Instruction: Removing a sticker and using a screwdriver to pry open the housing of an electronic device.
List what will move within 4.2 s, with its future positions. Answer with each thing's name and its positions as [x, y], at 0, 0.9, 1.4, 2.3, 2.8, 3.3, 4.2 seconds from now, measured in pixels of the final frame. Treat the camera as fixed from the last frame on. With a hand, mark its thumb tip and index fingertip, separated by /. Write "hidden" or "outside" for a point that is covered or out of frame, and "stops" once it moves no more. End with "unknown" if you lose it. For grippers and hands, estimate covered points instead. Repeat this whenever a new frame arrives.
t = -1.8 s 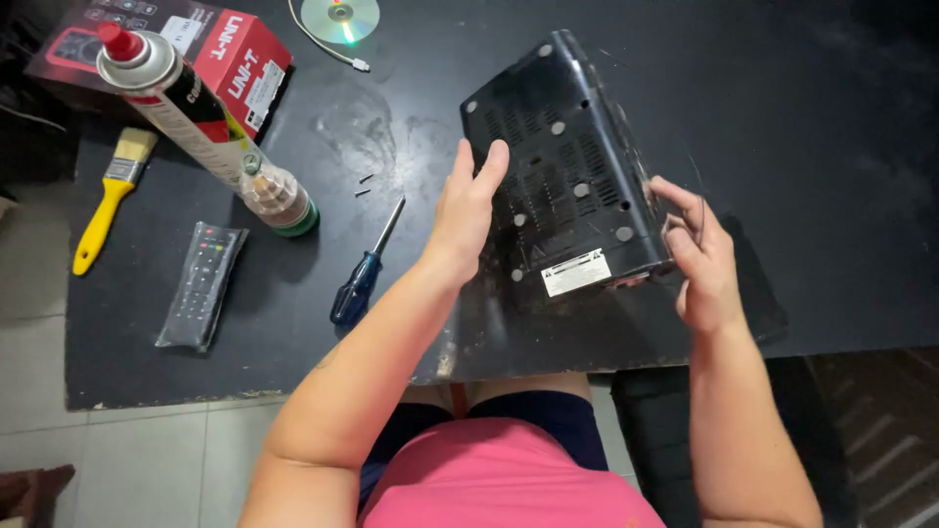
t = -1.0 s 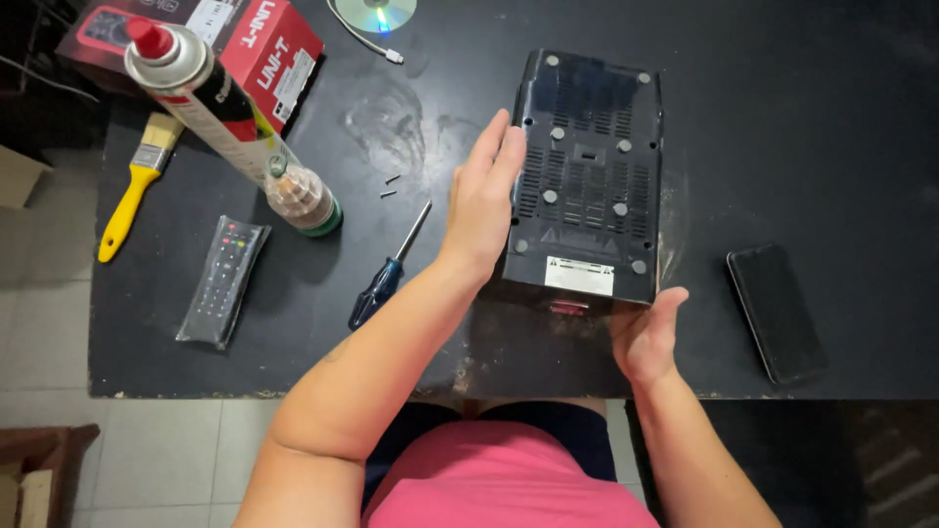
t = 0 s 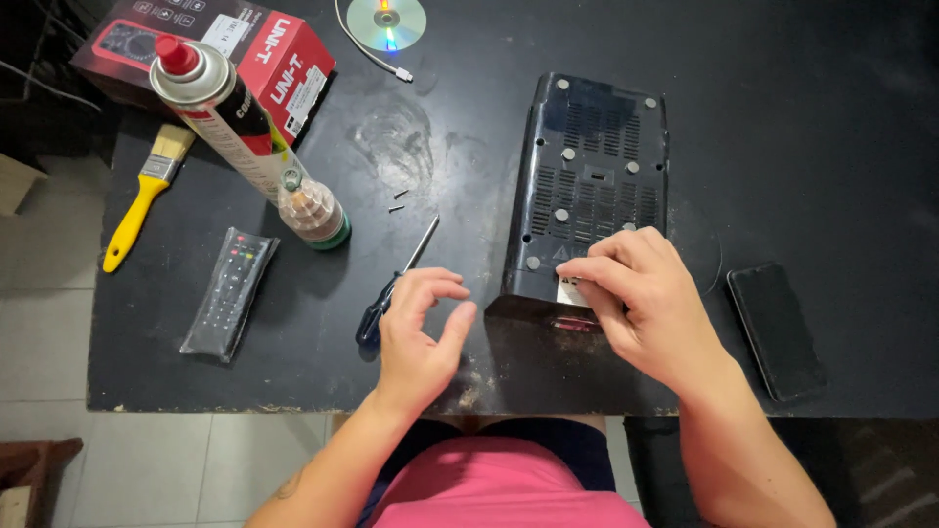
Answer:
left hand: [468, 306]/[466, 300] [492, 315]/[488, 314] [503, 317]/[498, 317] [527, 320]/[524, 309] stops

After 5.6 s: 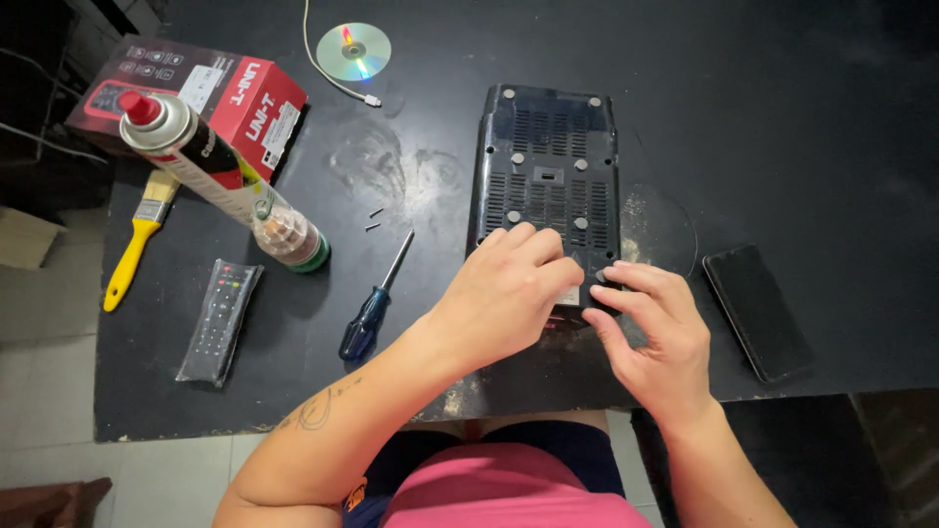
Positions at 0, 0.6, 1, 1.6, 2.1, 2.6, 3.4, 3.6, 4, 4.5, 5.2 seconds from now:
blue-handled screwdriver: [379, 296] [377, 293] [376, 292] [371, 248] [400, 241] [410, 238] [417, 239] [445, 236] [474, 255] [453, 244] [462, 250]
left hand: [563, 281]/[570, 283] [426, 270]/[407, 260] [404, 286]/[386, 281] [447, 272]/[490, 268] [463, 275]/[480, 270] [473, 273]/[490, 266] [485, 271]/[496, 262] [505, 270]/[513, 267] [532, 278]/[541, 269] [513, 277]/[528, 268] [512, 281]/[530, 275]
right hand: [584, 308]/[595, 292] [590, 304]/[590, 288] [568, 304]/[564, 280] [558, 311]/[572, 285] [570, 305]/[577, 285] [567, 305]/[583, 284] [565, 307]/[604, 292] [566, 305]/[604, 292] [564, 307]/[602, 293] [567, 309]/[599, 292] [572, 311]/[603, 295]

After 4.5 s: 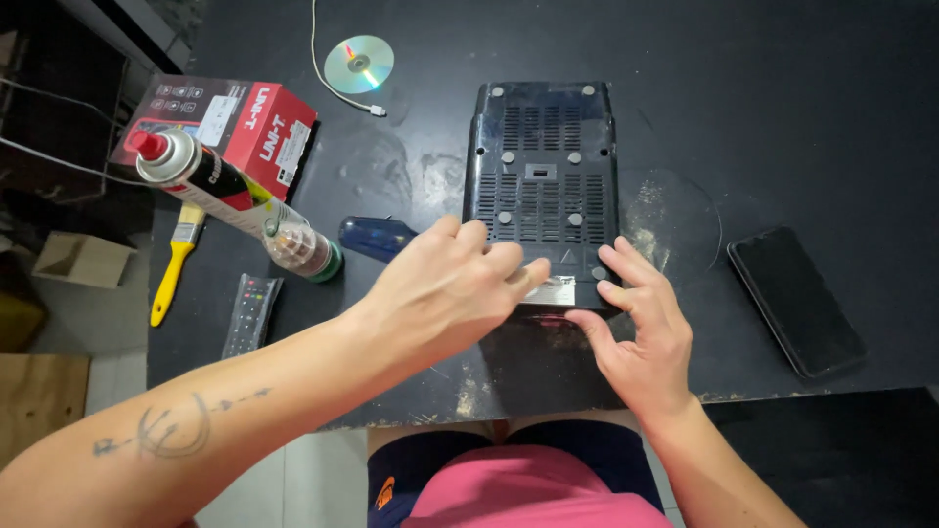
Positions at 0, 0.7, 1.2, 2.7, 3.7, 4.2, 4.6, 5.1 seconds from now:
blue-handled screwdriver: [436, 251] [447, 256] [391, 261] [394, 304] [383, 314] stops
left hand: [503, 280]/[518, 270] [503, 284]/[523, 276] [443, 285]/[459, 277] [421, 298]/[427, 280] [508, 326]/[483, 283] [499, 304]/[454, 280] [497, 298]/[454, 283] [496, 310]/[452, 287]
right hand: [564, 309]/[596, 291] [568, 311]/[599, 293] [567, 311]/[598, 294] [526, 310]/[576, 294] [525, 309]/[580, 290] [591, 311]/[631, 281] [615, 297]/[628, 294] [620, 315]/[629, 311]

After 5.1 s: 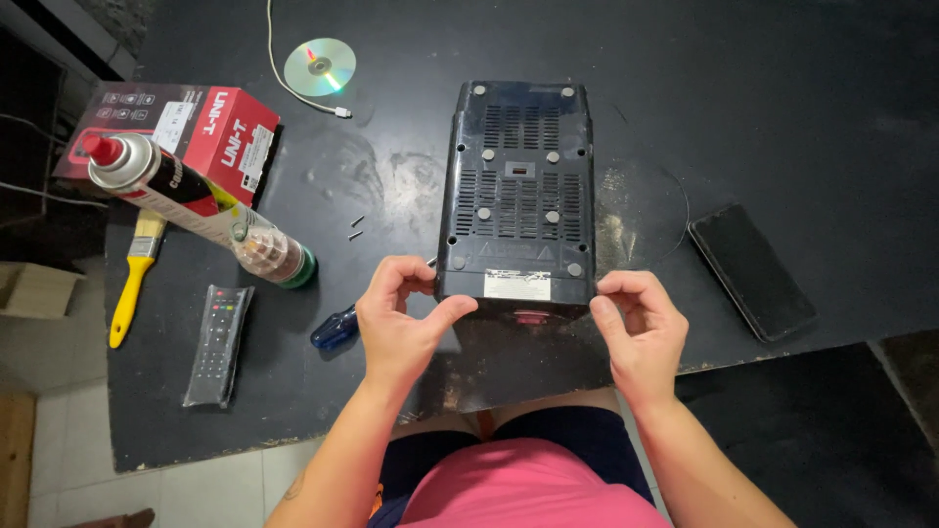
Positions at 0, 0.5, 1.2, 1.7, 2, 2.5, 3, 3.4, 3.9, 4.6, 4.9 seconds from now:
black vented electronic device: [518, 201] [517, 201] [524, 196] [537, 193] [538, 191] [533, 194] [529, 198] [529, 196] [536, 198] [530, 204] [526, 220]
left hand: [475, 299]/[430, 279] [471, 298]/[429, 279] [439, 290]/[417, 282] [537, 243]/[534, 216] [553, 213]/[553, 219] [549, 211]/[545, 219] [529, 219]/[551, 228] [545, 216]/[552, 224] [529, 219]/[536, 229] [490, 348]/[424, 290] [523, 349]/[411, 301]
right hand: [593, 295]/[601, 291] [585, 303]/[598, 292] [594, 309]/[598, 298] [585, 319]/[592, 298] [588, 321]/[586, 301] [585, 320]/[585, 308] [578, 322]/[585, 311] [578, 321]/[585, 312] [604, 298]/[605, 293] [577, 72]/[567, 65] [616, 91]/[592, 118]

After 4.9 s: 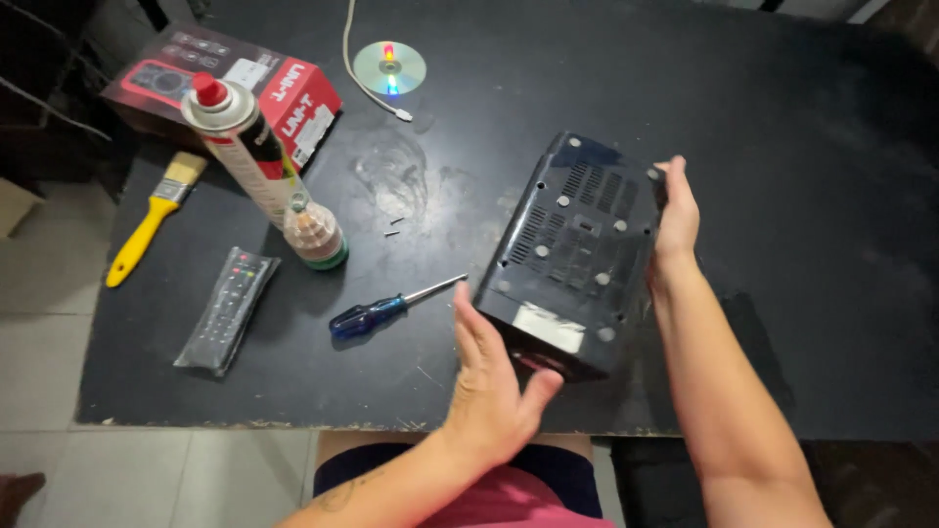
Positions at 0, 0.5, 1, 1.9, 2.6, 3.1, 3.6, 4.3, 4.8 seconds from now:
black vented electronic device: [577, 254] [545, 294] stops
left hand: [558, 372]/[461, 303] [442, 271]/[431, 208] [454, 317]/[442, 265] [447, 339]/[452, 292] stops
right hand: [678, 161]/[651, 178] [676, 367]/[664, 335] [582, 287]/[579, 285] [513, 257]/[516, 252] [514, 251]/[517, 254] [514, 257]/[519, 251] [510, 251]/[524, 255] [505, 257]/[517, 257] [512, 257]/[524, 253]

